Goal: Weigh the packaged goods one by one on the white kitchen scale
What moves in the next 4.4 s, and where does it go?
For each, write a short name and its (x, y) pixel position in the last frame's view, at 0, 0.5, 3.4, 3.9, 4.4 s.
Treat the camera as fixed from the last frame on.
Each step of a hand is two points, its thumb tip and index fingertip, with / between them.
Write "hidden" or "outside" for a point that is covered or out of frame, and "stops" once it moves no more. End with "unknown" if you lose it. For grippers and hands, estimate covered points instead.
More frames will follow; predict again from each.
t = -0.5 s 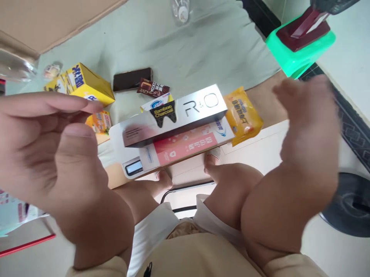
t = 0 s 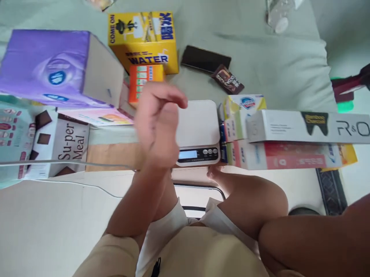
brown cocoa snack bar: (227, 80) (227, 80) (227, 80) (205, 121) (226, 102)
left hand: (187, 92)/(192, 98) (143, 108)/(158, 118) (165, 98)/(162, 111) (190, 134)/(193, 117) (195, 135)/(193, 102)

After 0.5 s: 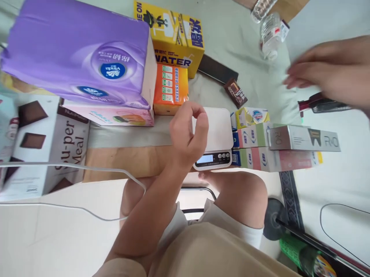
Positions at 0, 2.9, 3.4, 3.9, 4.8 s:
brown cocoa snack bar: (236, 93) (236, 93) (212, 127) (250, 113) (303, 156)
left hand: (206, 114)/(206, 123) (203, 103)/(199, 116) (208, 139)/(214, 123) (242, 141)/(255, 114) (311, 164)/(314, 144)

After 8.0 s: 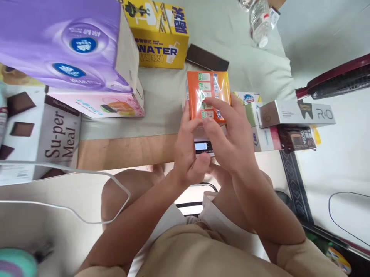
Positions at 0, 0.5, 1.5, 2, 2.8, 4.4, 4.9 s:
orange box: (209, 97) (216, 106) (216, 106) (203, 108) (268, 68) (271, 96) (271, 96)
left hand: (204, 158)/(210, 122) (190, 138)/(191, 111) (188, 123)/(190, 92) (154, 113)/(163, 91) (168, 100)/(179, 121) (173, 99)/(174, 110) (115, 116)/(135, 130)
right hand: (203, 118)/(201, 100) (285, 142)/(239, 115) (224, 143)/(208, 118) (209, 131)/(192, 101) (254, 74)/(270, 60) (266, 86)/(263, 90) (200, 66)/(195, 58)

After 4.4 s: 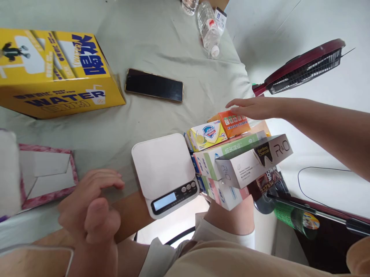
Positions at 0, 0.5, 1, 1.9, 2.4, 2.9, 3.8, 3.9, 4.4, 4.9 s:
purple tissue pack: (8, 173) (8, 173) outside (163, 167) (163, 167) (163, 167) (243, 85) (244, 92) (241, 111) (246, 107)
right hand: (229, 109)/(228, 109) (106, 200)/(118, 139) unknown

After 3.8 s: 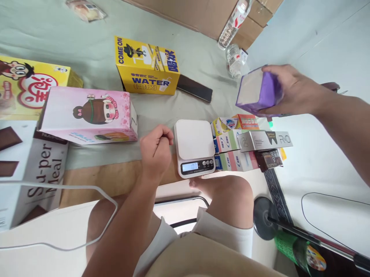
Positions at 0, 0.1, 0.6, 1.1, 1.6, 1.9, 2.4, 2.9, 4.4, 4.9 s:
purple tissue pack: (258, 91) (258, 97) (254, 112) (260, 109) stops
pink cartoon box: (88, 115) (88, 115) (88, 115) (88, 115) (93, 115) (114, 109) (199, 129) (210, 131) hidden outside
left hand: (166, 142)/(172, 143) (167, 139)/(173, 141) (182, 131)/(188, 130) (166, 132)/(175, 134) (73, 137)/(57, 119) (84, 129)/(57, 110) (183, 141)/(183, 130) (175, 148)/(175, 130) unknown
right hand: (256, 115)/(256, 70) (257, 119)/(257, 79) (261, 127)/(248, 94) (252, 107)/(238, 84) (114, 143)/(82, 105) (129, 137)/(99, 97) (211, 148)/(194, 111) (205, 226)/(223, 231) (264, 239)/(260, 229) outside

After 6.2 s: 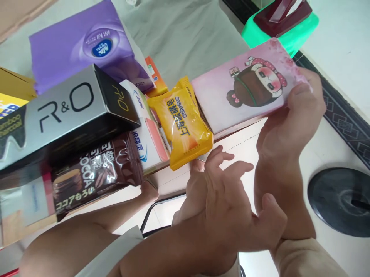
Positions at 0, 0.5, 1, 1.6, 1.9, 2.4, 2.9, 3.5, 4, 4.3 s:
pink cartoon box: (249, 86) (237, 101) (237, 101) (237, 101) (237, 101) (237, 101) (237, 101) (237, 101) hidden hidden
yellow WATER box: (14, 91) (14, 91) (14, 91) (14, 91) (29, 98) (26, 110) (29, 104) outside (29, 160) (54, 156)
left hand: (263, 200)/(255, 166) (271, 209)/(280, 220) unknown

